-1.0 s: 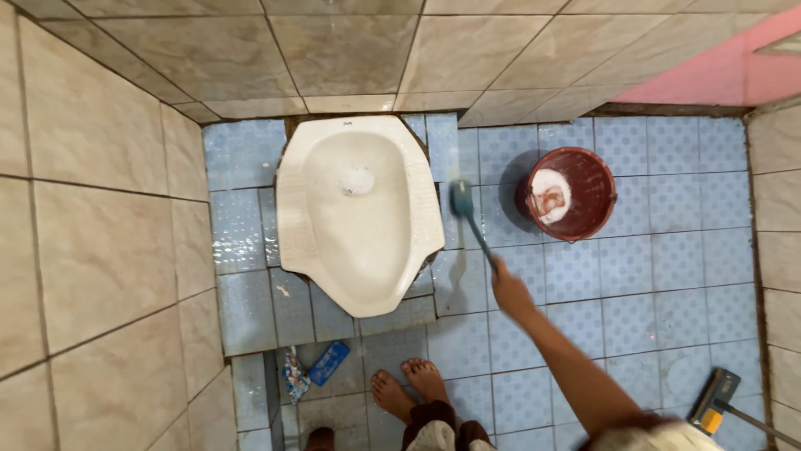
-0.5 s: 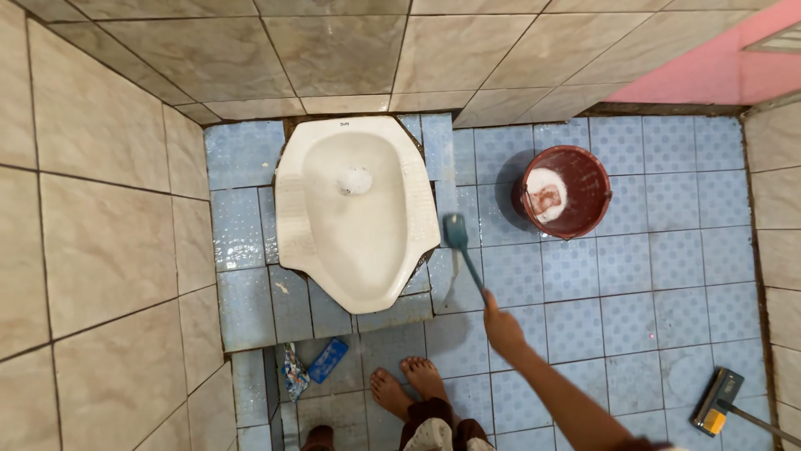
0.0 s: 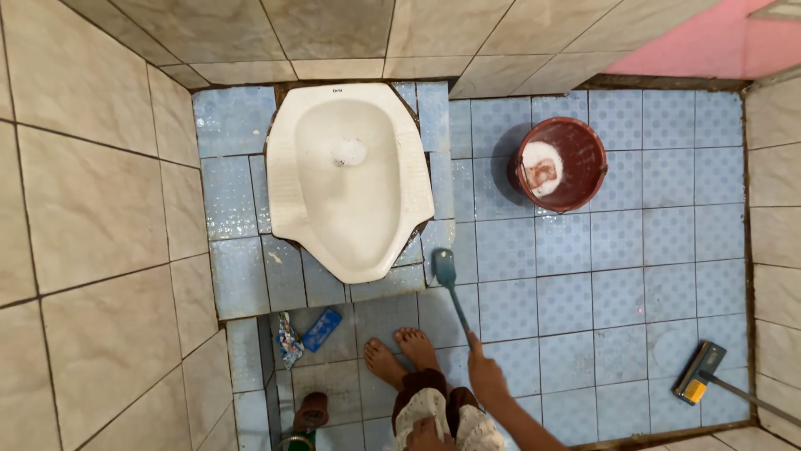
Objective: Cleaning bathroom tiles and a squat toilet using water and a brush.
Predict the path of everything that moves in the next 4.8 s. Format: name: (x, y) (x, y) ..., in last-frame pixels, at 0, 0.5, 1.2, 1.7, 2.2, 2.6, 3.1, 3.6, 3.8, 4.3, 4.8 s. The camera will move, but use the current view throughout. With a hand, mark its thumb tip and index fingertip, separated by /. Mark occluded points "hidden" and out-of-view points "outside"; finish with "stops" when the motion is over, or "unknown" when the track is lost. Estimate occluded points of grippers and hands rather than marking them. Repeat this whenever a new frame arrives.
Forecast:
teal long-handled scrub brush: (456, 301) (457, 300) (463, 254) (461, 242) (454, 262) (429, 216) (418, 132) (423, 123) (427, 153) (418, 118) (397, 81)
right hand: (469, 355)/(472, 331) (464, 342)/(470, 322) (464, 300)/(471, 282) (465, 289)/(472, 269) (467, 300)/(468, 279) (450, 269)/(450, 247) (438, 170)/(438, 154) (440, 159)/(441, 145) (443, 182)/(444, 167) (434, 148)/(435, 133) (418, 111)/(416, 96)

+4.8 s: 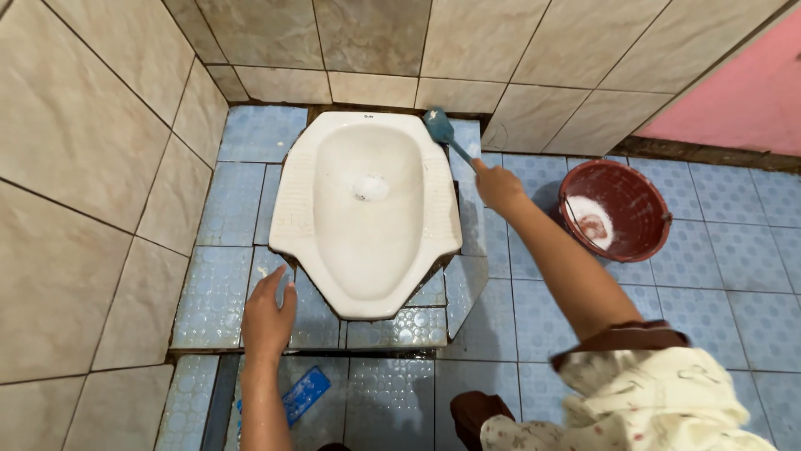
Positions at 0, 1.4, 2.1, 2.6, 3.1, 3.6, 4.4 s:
teal long-handled scrub brush: (461, 152) (494, 334) (492, 321) (440, 350) (430, 361) (422, 360) (434, 360)
left hand: (288, 287)/(282, 268) (295, 293)/(289, 274) (297, 299)/(291, 281) (294, 305)/(288, 286) (290, 310)/(282, 292) (284, 309)/(277, 290) (279, 310)/(272, 291)
right hand: (482, 183)/(479, 168) (565, 396)/(547, 362) (571, 341)/(544, 319) (516, 353)/(490, 337) (507, 367)/(477, 351) (497, 375)/(470, 354) (507, 378)/(479, 356)

